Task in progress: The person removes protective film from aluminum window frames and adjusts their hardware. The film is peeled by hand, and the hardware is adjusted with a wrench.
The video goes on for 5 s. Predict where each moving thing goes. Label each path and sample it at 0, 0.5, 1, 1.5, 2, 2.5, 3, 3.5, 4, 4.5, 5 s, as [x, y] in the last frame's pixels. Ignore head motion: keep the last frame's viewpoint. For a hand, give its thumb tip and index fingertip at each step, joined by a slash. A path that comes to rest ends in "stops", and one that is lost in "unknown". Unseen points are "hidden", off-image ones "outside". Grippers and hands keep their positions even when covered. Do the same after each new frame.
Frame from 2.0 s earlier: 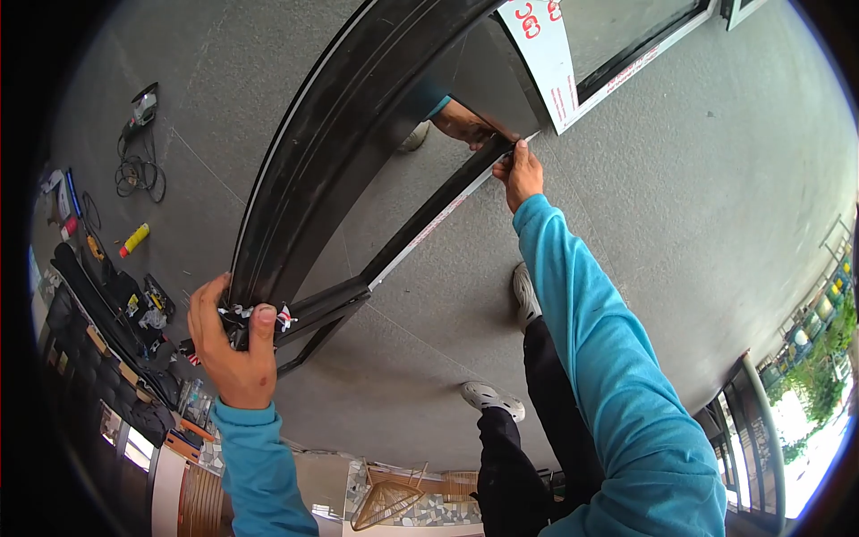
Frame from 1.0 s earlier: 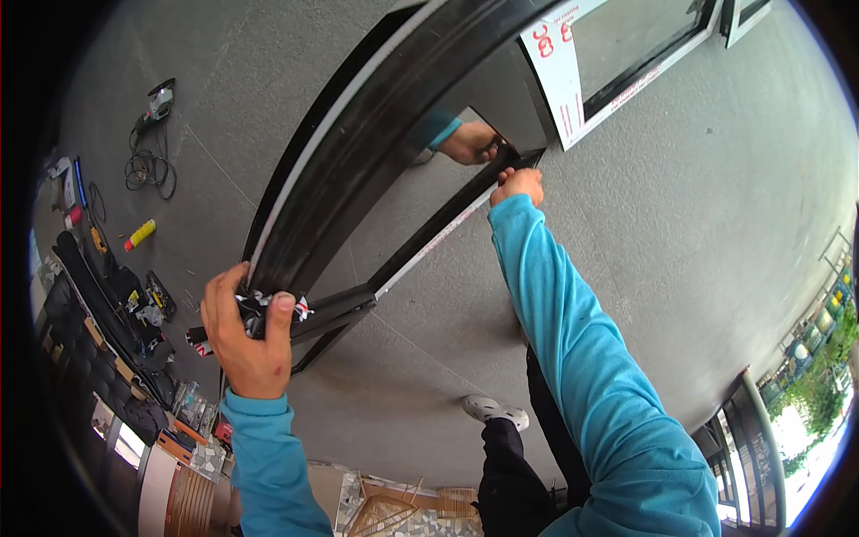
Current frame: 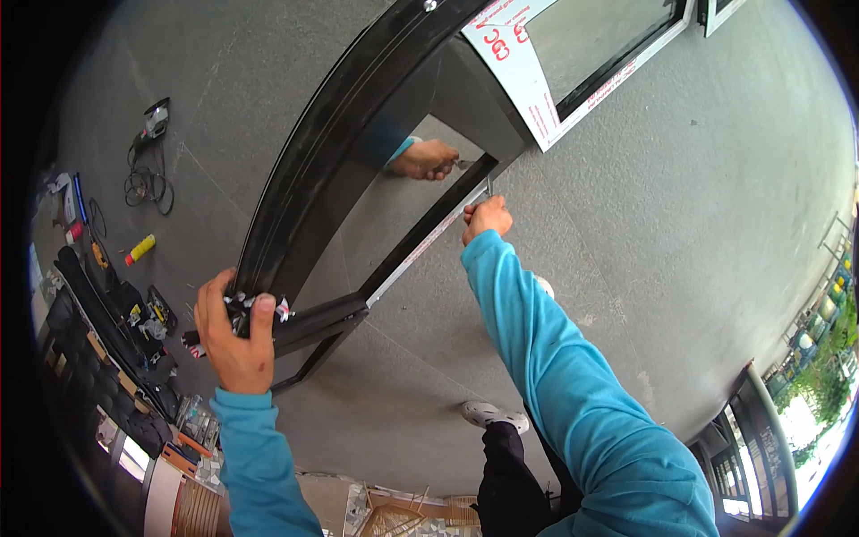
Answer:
crumpled wad of protective film: [246, 314] [257, 294] [320, 331] [420, 511] [546, 483] [646, 400] [688, 165] [672, 95] stops
protective film strip: [429, 239] [425, 249] [492, 526] hidden hidden hidden hidden hidden hidden hidden hidden
protective film strip: hidden hidden outside outside outside outside outside outside outside outside [828, 118]
left hand: [269, 298]/[231, 277] [264, 296]/[229, 277] [293, 456]/[250, 413] outside outside [710, 472]/[738, 392] outside outside outside outside outside
right hand: [501, 195]/[483, 198] [468, 264]/[468, 269] [502, 519]/[493, 530] outside outside [796, 446]/[810, 389] [710, 183]/[731, 172] [477, 22]/[485, 47] [499, 12]/[506, 28] [496, 1]/[511, 23] unknown

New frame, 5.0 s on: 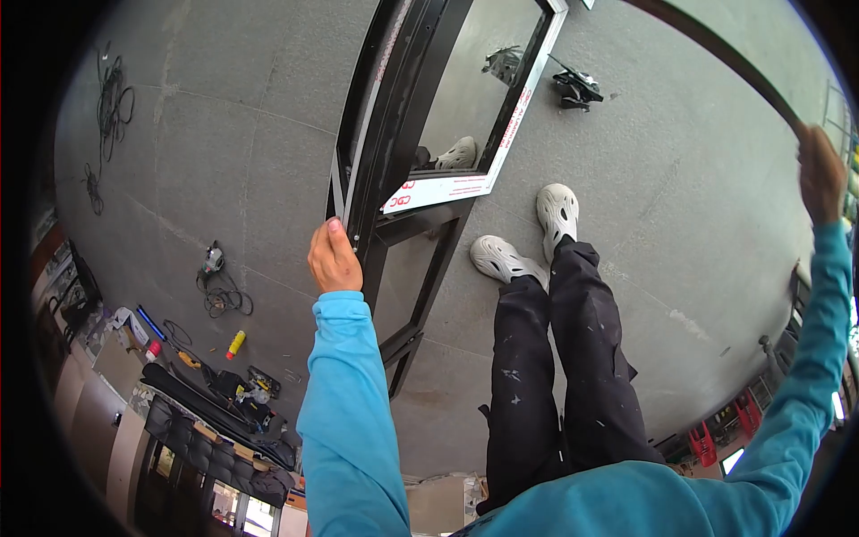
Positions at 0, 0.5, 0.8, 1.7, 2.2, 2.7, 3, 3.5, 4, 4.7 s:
protective film strip: [718, 48] [773, 180] [600, 128] [632, 109] stops
protective film strip: [438, 191] [438, 191] [438, 191] [446, 188] [450, 189] [465, 187] [727, 293] [768, 198] [611, 66] [613, 61]
left hand: [331, 223]/[337, 220] [331, 221]/[335, 218] [332, 222]/[335, 218] [332, 222]/[336, 218] [315, 229]/[308, 222] [319, 226]/[311, 218] [334, 225]/[336, 220] [334, 217]/[333, 221] outside outside
right hand: [792, 133]/[789, 131] [724, 219]/[730, 225] [619, 124]/[630, 128] [378, 214]/[397, 210] [417, 202]/[419, 207] [506, 184]/[491, 188] [763, 314]/[759, 323] [725, 167]/[729, 174] [625, 78]/[629, 81] outside

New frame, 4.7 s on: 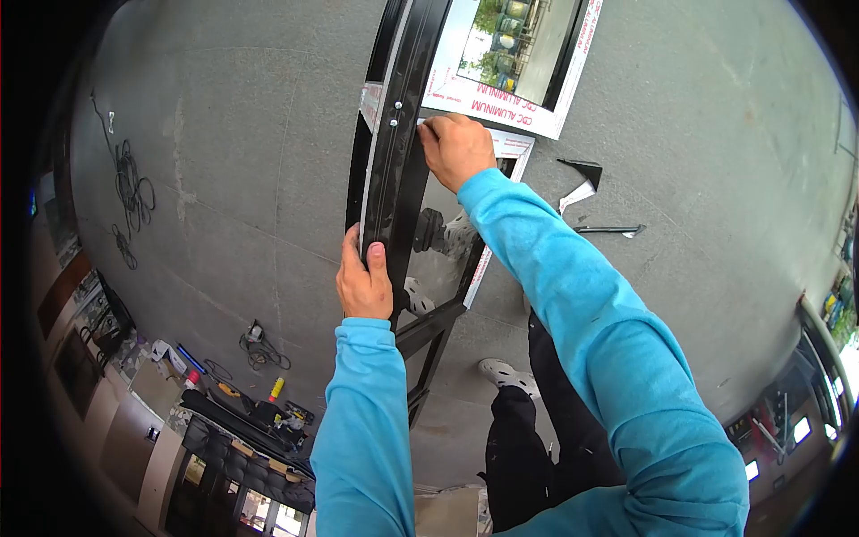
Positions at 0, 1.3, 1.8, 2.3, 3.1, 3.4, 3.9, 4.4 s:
protective film strip: [505, 142] [688, 311] [552, 227] [541, 232] stops
protective film strip: [479, 273] [479, 273] [479, 273] [479, 273] [496, 223] [494, 221] [497, 226] [643, 212]
right hand: [422, 129]/[430, 128] [677, 365]/[675, 368] [589, 260]/[595, 258] [538, 291]/[545, 284] [473, 307]/[474, 310] [469, 307]/[469, 309] [502, 277]/[498, 280] [753, 321]/[746, 311]

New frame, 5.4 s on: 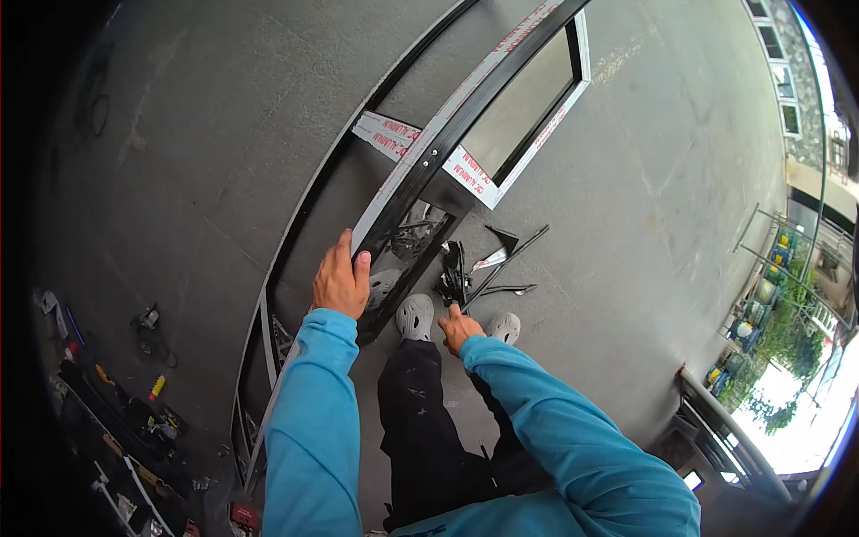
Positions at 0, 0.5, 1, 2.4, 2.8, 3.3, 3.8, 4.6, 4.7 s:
protective film strip: [505, 266] [488, 268] stops
protective film strip: hidden hidden [503, 63] [514, 329] [614, 225] [651, 135] [637, 132] [629, 131] [628, 130]
left hand: [364, 254]/[346, 231] [369, 242]/[338, 237] [331, 266]/[301, 270] [358, 238]/[331, 264] [360, 248]/[326, 263] [447, 155]/[432, 154] [445, 151]/[430, 152] [436, 154]/[423, 156] [437, 156]/[426, 156]
right hand: [445, 334]/[443, 325] [521, 147]/[521, 143] outside [582, 370]/[583, 374] [660, 204]/[647, 162] [679, 162]/[680, 162] [654, 170]/[654, 169] [638, 170]/[638, 168] [637, 169]/[636, 168]

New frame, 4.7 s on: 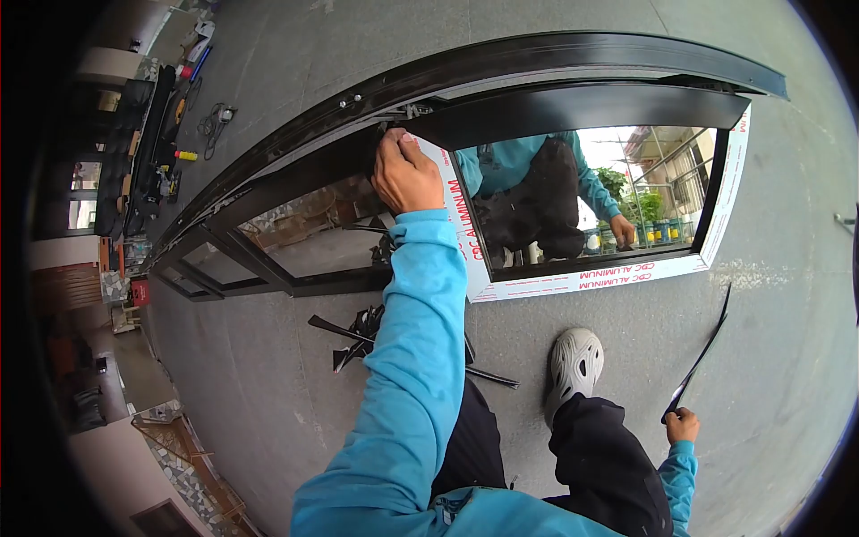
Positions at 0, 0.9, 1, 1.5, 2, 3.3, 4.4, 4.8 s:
protective film strip: [703, 352] [703, 348] [705, 348] [461, 458] [582, 442] [534, 344] [647, 413] [720, 455]
protective film strip: [460, 215] [456, 225] [456, 227] [525, 480] hidden hidden hidden hidden
left hand: [402, 137]/[397, 133] [422, 148]/[411, 142] [420, 160]/[410, 159] [476, 519]/[475, 513] [501, 331]/[509, 322] [520, 330]/[515, 327] [594, 321]/[554, 290] [690, 477]/[713, 441]
right hand: [672, 416]/[674, 415] [668, 409]/[670, 407] [675, 408]/[678, 405] [476, 472]/[457, 446] [574, 434]/[600, 393] [497, 289]/[500, 297] unknown

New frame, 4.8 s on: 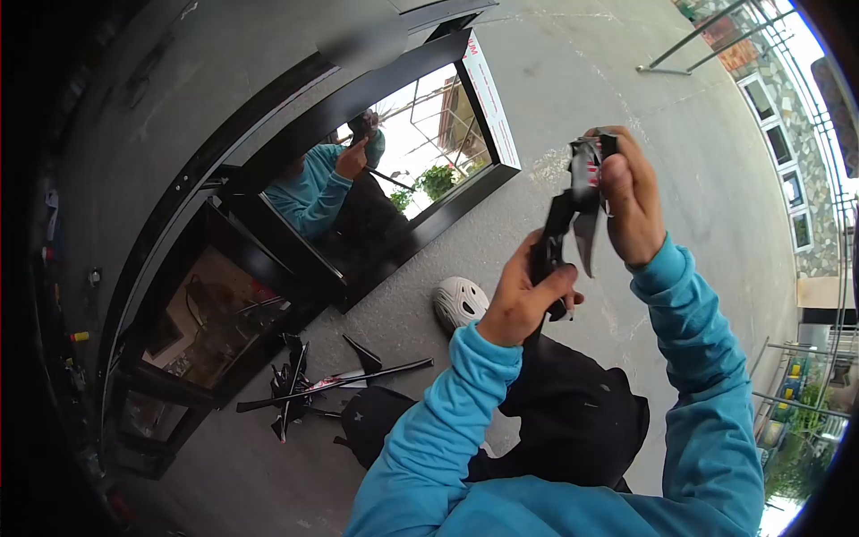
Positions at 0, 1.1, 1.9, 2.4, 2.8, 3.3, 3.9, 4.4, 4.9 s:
protective film strip: [564, 228] [300, 269] [295, 275] [295, 277] [298, 274] [300, 272] [442, 275] [363, 315] [374, 299]
protective film strip: [491, 101] [478, 86] [488, 111] [493, 109] [484, 113] [528, 194] hidden hidden hidden
left hand: [571, 272]/[567, 238] [275, 224]/[257, 232] [277, 218]/[254, 228] [276, 218]/[255, 228] [276, 220]/[254, 229] [276, 217]/[254, 228] [422, 248]/[415, 231] [355, 303]/[386, 286] [413, 304]/[385, 291]
right hand: [612, 158]/[580, 159] [476, 31]/[474, 36] [468, 46]/[478, 56] [470, 39]/[480, 51] [492, 49]/[493, 60] [547, 195]/[544, 202] [428, 290]/[424, 250] [391, 357]/[360, 293] [387, 307]/[377, 304]

